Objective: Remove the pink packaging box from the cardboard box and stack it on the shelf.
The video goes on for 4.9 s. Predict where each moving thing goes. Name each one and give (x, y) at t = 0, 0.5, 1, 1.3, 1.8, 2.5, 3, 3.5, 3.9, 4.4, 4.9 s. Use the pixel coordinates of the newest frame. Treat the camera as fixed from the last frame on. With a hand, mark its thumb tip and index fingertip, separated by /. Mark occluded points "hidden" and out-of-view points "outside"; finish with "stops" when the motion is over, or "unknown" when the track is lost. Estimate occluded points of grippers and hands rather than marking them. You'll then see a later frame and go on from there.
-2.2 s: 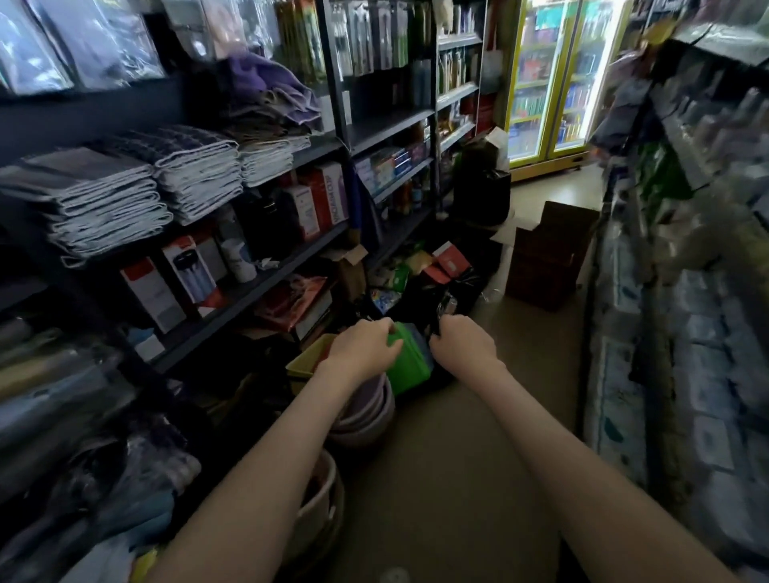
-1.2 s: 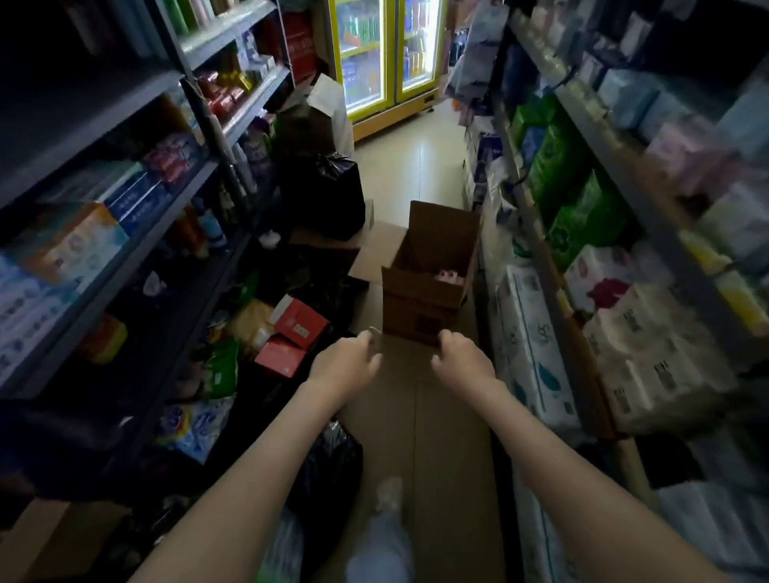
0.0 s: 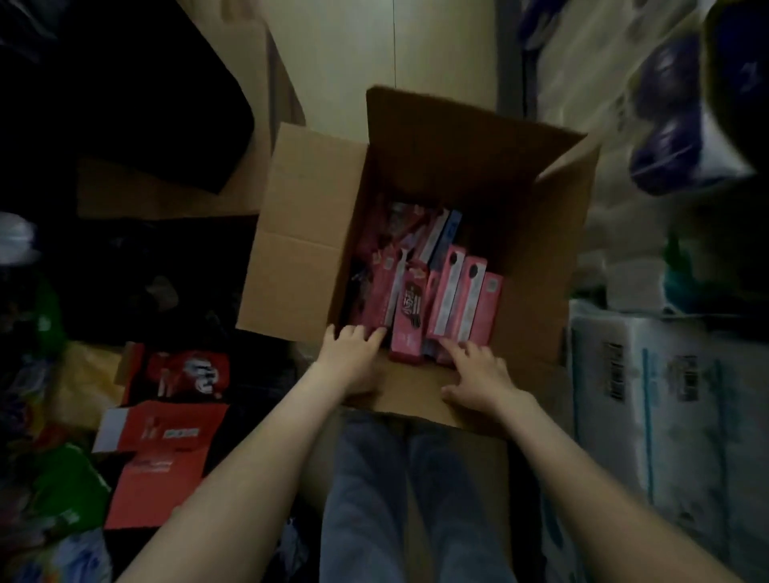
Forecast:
pink toothpaste box: (411, 313) (411, 313) (416, 303) (415, 298) (426, 292) hidden hidden hidden hidden hidden hidden
left hand: (384, 373)/(383, 319) (349, 380)/(356, 368) (422, 331)/(400, 306) (410, 322)/(402, 298) (435, 305)/(406, 294) unknown
right hand: (441, 386)/(443, 332) (434, 382)/(430, 365) (411, 341)/(428, 317) (400, 312)/(425, 307) (407, 320)/(441, 280) unknown

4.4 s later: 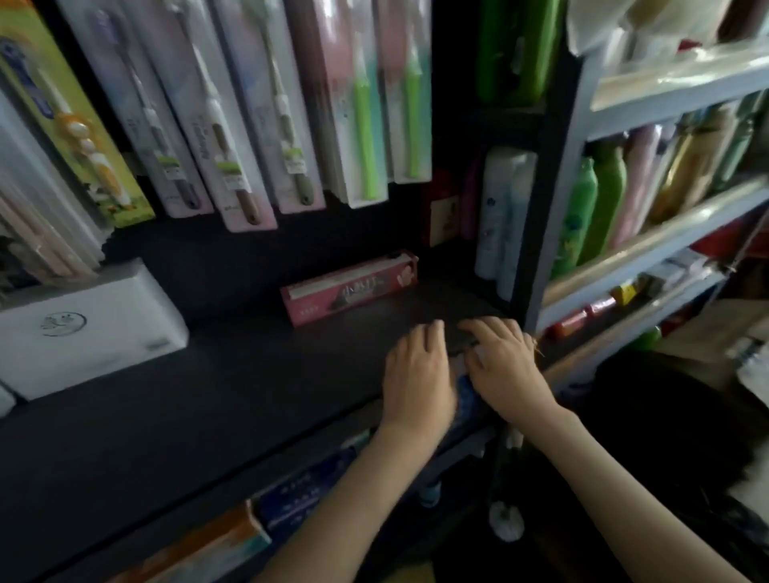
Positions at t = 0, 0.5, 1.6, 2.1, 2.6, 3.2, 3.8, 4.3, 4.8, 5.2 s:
pink toothpaste box: hidden hidden outside outside (505, 413) (347, 323) (364, 296) stops
left hand: (451, 364)/(442, 325) outside outside outside (490, 422)/(477, 374) (327, 341)/(283, 316) (382, 367)/(355, 338) outside outside outside
right hand: (468, 347)/(458, 320) outside outside outside (538, 439)/(553, 347) (402, 319)/(376, 287) (455, 370)/(441, 343) outside outside outside

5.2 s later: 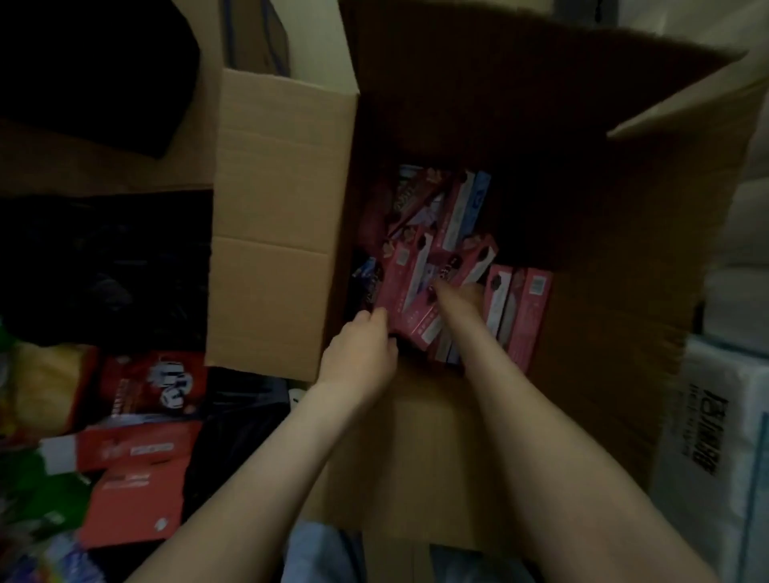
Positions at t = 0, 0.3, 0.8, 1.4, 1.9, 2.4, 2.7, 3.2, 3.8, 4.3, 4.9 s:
pink toothpaste box: (447, 292) (270, 219) hidden hidden hidden hidden hidden hidden hidden hidden hidden
pink toothpaste box: (529, 317) (529, 317) (529, 317) (529, 317) (529, 317) (529, 317) (529, 317) (529, 317) (529, 317) (513, 319) hidden
left hand: (394, 330)/(389, 317) (371, 308)/(316, 256) unknown
right hand: (436, 277)/(451, 278) (352, 255)/(375, 252) unknown

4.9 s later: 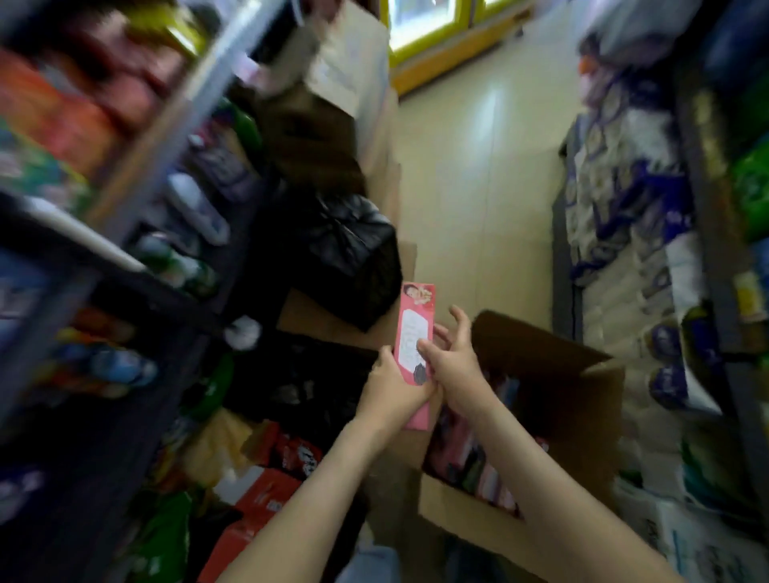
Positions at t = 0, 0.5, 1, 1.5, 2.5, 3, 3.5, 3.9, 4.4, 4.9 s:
pink toothpaste box: (416, 352) outside outside outside outside hidden hidden outside outside outside
left hand: (435, 369)/(399, 353) outside outside outside outside outside outside outside outside outside
right hand: (418, 349)/(445, 309) outside outside outside outside outside outside outside outside outside

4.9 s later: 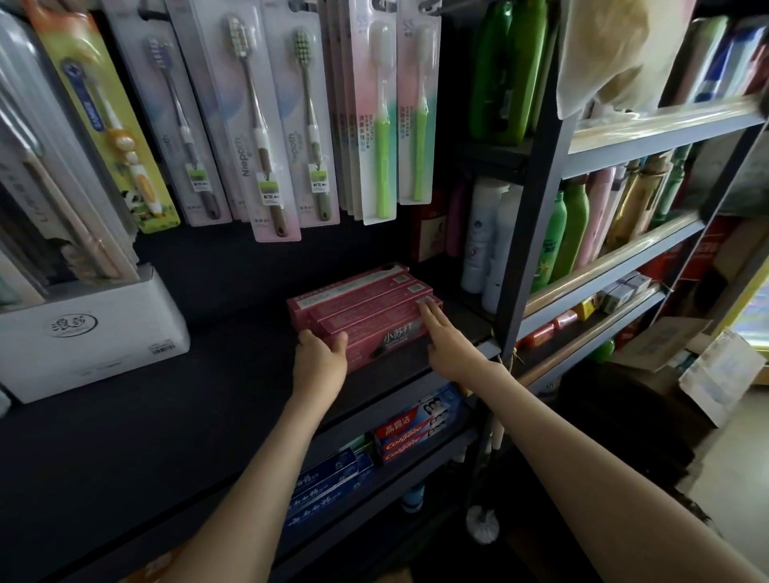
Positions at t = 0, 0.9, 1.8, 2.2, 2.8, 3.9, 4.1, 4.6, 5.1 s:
pink toothpaste box: hidden hidden outside outside (511, 529) (449, 414) (436, 414) (462, 409) (426, 355)
left hand: (343, 331)/(315, 333) outside outside outside (469, 474)/(472, 477) (419, 435)/(403, 404) (399, 389)/(392, 379) (433, 437)/(394, 398) (376, 400)/(364, 353)
right hand: (432, 348)/(421, 297) outside outside outside (505, 501)/(508, 427) (413, 407)/(415, 394) (413, 418)/(420, 384) (438, 374)/(428, 380) (420, 364)/(415, 353)

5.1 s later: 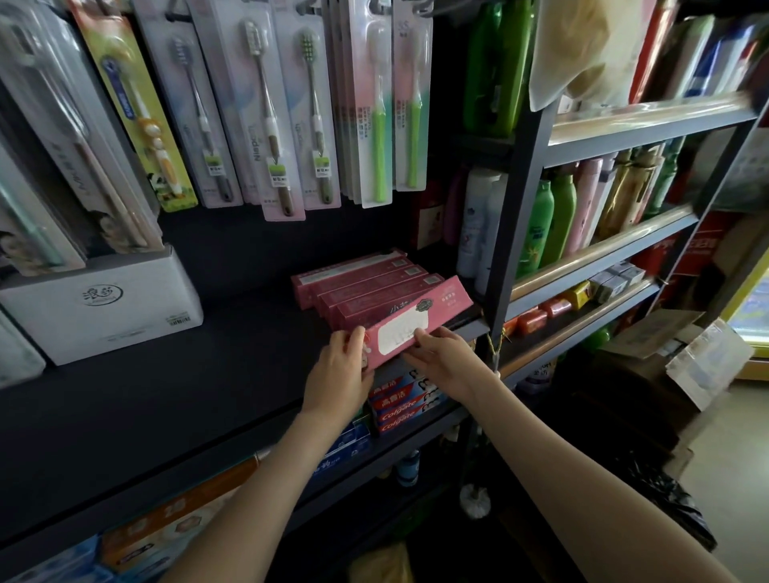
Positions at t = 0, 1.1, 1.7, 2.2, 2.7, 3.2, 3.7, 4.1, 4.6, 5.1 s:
pink toothpaste box: (416, 321) (399, 318) hidden hidden hidden hidden (399, 309) stops
pink toothpaste box: hidden hidden hidden outside outside outside outside (488, 445) (423, 337) (413, 325)
left hand: (372, 367)/(362, 324) (365, 338)/(339, 342) outside/(675, 564) outside outside outside outside/(595, 576) (450, 477)/(421, 439) (396, 354)/(367, 331) (383, 339)/(352, 322)
right hand: (413, 335)/(409, 327) (440, 346)/(427, 291) outside/(709, 578) outside outside outside outside (506, 439)/(536, 422) (445, 336)/(458, 325) (432, 303)/(451, 301)

